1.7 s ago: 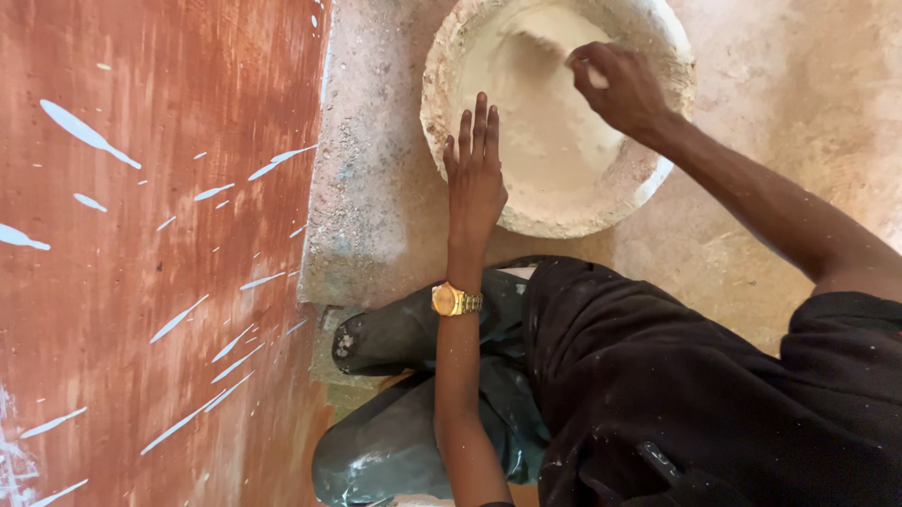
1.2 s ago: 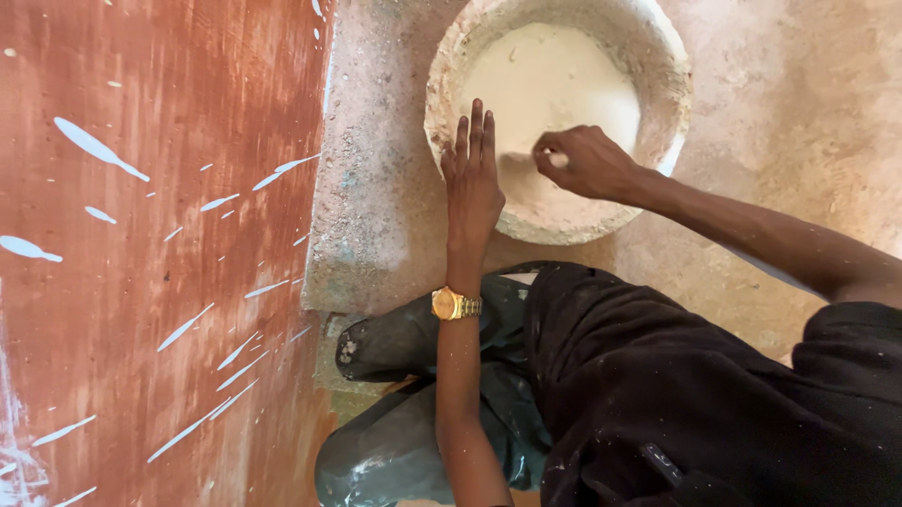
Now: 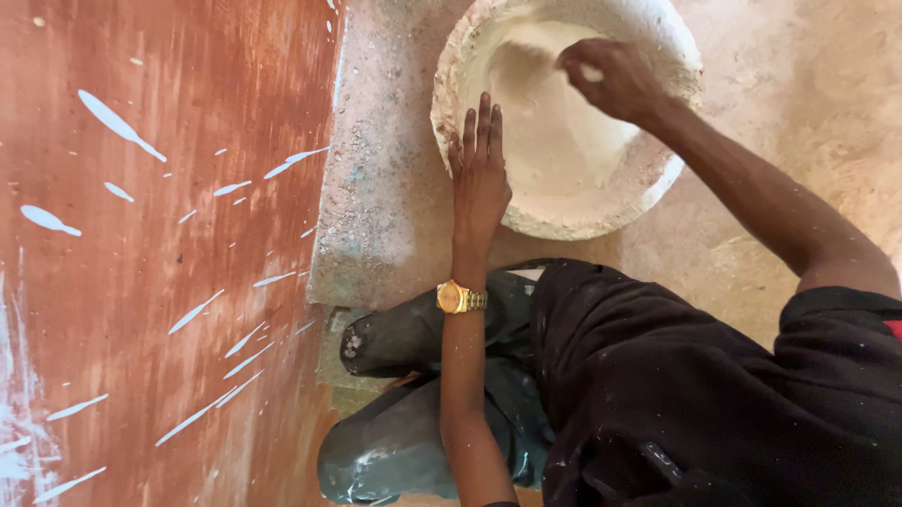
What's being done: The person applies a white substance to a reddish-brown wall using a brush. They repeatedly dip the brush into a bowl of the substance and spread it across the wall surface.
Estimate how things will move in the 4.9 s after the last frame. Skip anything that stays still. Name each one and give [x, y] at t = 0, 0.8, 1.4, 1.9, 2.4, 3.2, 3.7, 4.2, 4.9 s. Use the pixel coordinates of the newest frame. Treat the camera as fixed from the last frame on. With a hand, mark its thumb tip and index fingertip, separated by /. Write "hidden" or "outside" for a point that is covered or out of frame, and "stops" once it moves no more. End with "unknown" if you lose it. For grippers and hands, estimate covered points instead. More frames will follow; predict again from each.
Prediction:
paintbrush with white handle: [555, 65] [571, 107] [654, 50] [677, 48] [681, 49] [661, 38] [670, 77] [667, 79] [672, 87]
left hand: [486, 166]/[494, 108] [485, 165]/[490, 108] [487, 169]/[494, 111] [492, 166]/[494, 109] [489, 167]/[500, 111] [489, 170]/[499, 116] [488, 171]/[502, 117] [488, 172]/[501, 118] [506, 175]/[524, 121]
right hand: [567, 66]/[562, 67] [610, 96]/[595, 104] [678, 51]/[674, 46] [686, 56]/[693, 45] [692, 54]/[695, 42] [673, 39]/[681, 33] [677, 69]/[679, 64] [677, 62]/[679, 55] [673, 65]/[678, 56]

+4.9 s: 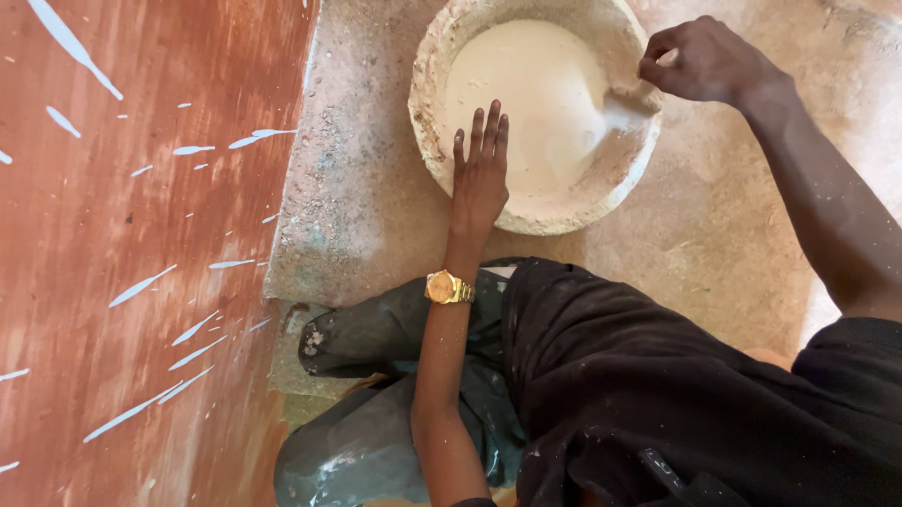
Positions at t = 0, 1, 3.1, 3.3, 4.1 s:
paintbrush with white handle: [641, 89] [571, 63] hidden hidden [637, 22]
left hand: [482, 168]/[502, 114] [461, 158]/[474, 99] [466, 162]/[479, 108] [462, 161]/[474, 106] [466, 150]/[468, 89]
right hand: [643, 67]/[647, 61] [579, 42]/[579, 39] unknown

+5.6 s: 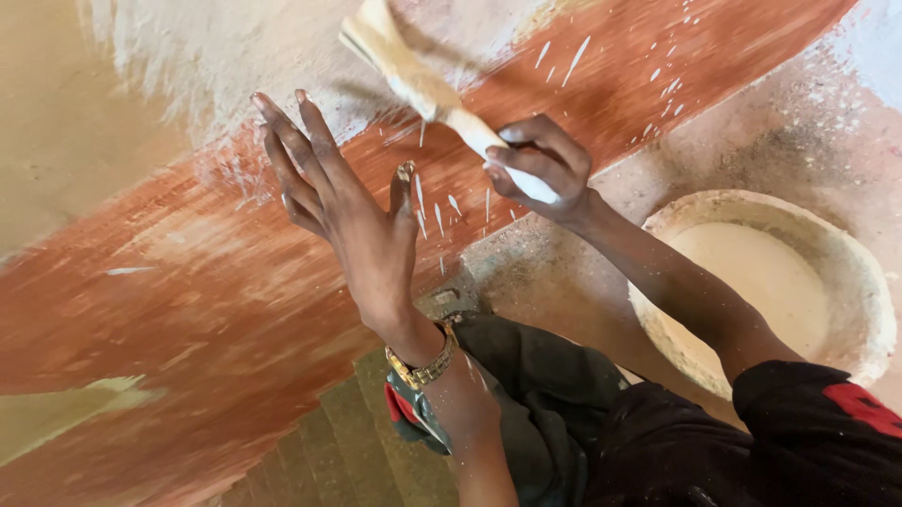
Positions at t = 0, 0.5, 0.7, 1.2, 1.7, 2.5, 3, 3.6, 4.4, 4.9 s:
paintbrush with white handle: [448, 110] [661, 28] [539, 24] [441, 42] outside outside [381, 140] [551, 22] [537, 11] [389, 127]
left hand: [414, 166]/[303, 105] [402, 170]/[305, 97] [405, 165]/[296, 98] [394, 153]/[265, 101] [398, 150]/[274, 86] [374, 162]/[228, 112] [319, 198]/[195, 143] [394, 149]/[302, 72] [358, 164]/[263, 87] [332, 181]/[237, 93]
right hand: [490, 165]/[499, 151] [635, 11]/outside [532, 55]/[546, 45] [493, 106]/[496, 86] [529, 47]/[527, 26] [589, 49]/[578, 26] [414, 205]/[409, 191] [547, 111]/[547, 66] [537, 113]/[534, 72] [453, 179]/[433, 153]

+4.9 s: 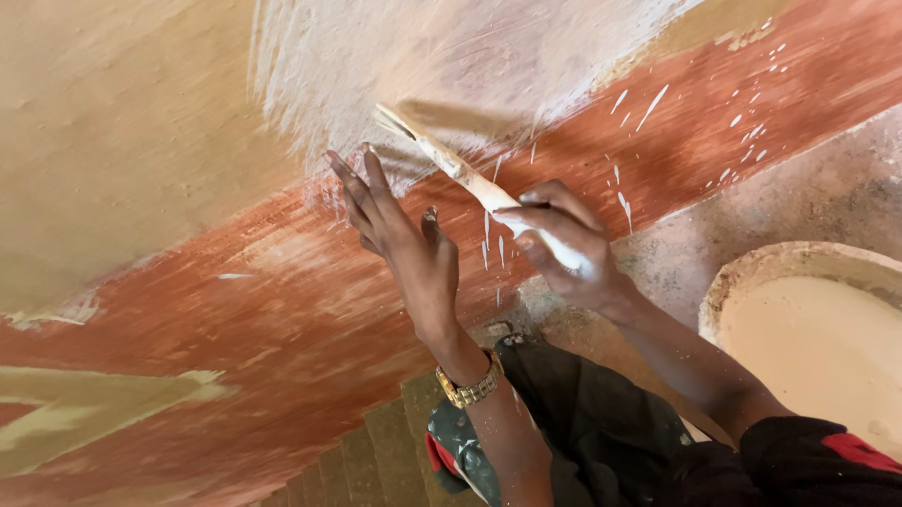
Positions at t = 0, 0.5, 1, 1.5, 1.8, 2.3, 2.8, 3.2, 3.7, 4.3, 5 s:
paintbrush with white handle: [475, 184] [577, 90] [498, 148] [481, 199] [559, 163] [489, 195] [504, 192] [499, 186] [416, 247] [434, 195] [376, 148]
left hand: [419, 224]/[365, 146] [443, 217]/[384, 141] [429, 203]/[368, 151] [459, 203]/[382, 147] [447, 224]/[355, 162] [440, 231]/[359, 166] [455, 253]/[393, 198] [395, 259]/[322, 190] [375, 268]/[294, 201] [371, 259]/[293, 186] [304, 275]/[288, 237]
right hand: [522, 234]/[509, 210] [564, 156]/[571, 126] [534, 216]/[527, 188] [517, 264]/[519, 233] [558, 236]/[561, 215] [506, 253]/[508, 232] [515, 216]/[515, 184] [516, 215]/[515, 180] [422, 263]/[413, 241] [441, 211]/[441, 187] [382, 175]/[377, 151]

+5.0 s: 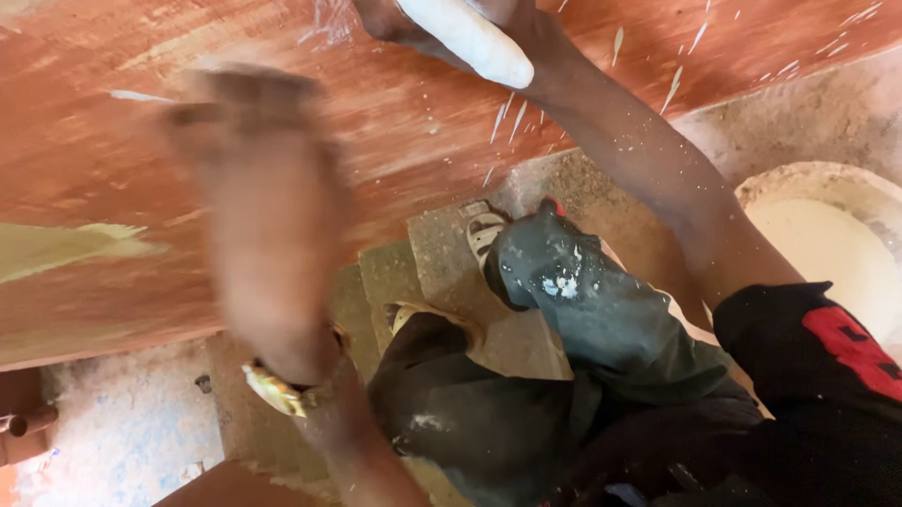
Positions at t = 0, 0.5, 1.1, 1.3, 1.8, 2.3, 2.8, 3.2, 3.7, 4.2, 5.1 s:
paintbrush with white handle: [437, 14] [479, 34] [459, 49] [450, 56] [439, 92] [435, 62] [462, 45] [381, 123] [483, 32] [374, 106] [412, 59]
left hand: [322, 154]/[311, 99] [568, 304]/[593, 295] [657, 430]/[690, 425] [621, 380]/[646, 371] [269, 89]/outside [299, 135]/[190, 17] [288, 172]/[159, 61] [297, 168]/[176, 53] [319, 163]/[185, 46] [328, 156]/[200, 30] [328, 160]/[185, 39]

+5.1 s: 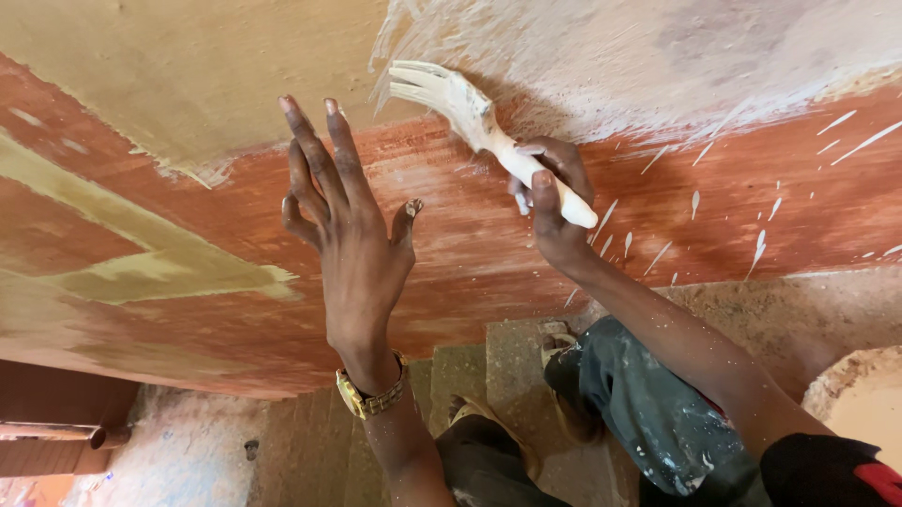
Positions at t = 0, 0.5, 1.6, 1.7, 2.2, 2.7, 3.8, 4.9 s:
paintbrush with white handle: [493, 138] [555, 124] [495, 128] [447, 152] [552, 115] [416, 193] [559, 117] [506, 151]
left hand: [412, 212]/[333, 118] [412, 208]/[340, 117] [394, 211]/[332, 121] [389, 215]/[330, 124] [395, 211]/[336, 120] [364, 199]/[293, 134] [361, 198]/[271, 138] [376, 197]/[305, 121]
right hand: [538, 173]/[523, 153] [580, 190]/[565, 172] [484, 194]/[487, 184] [458, 212]/[459, 199] [524, 188]/[530, 178] [440, 245]/[432, 221] [541, 195]/[551, 174] [501, 223]/[505, 206]

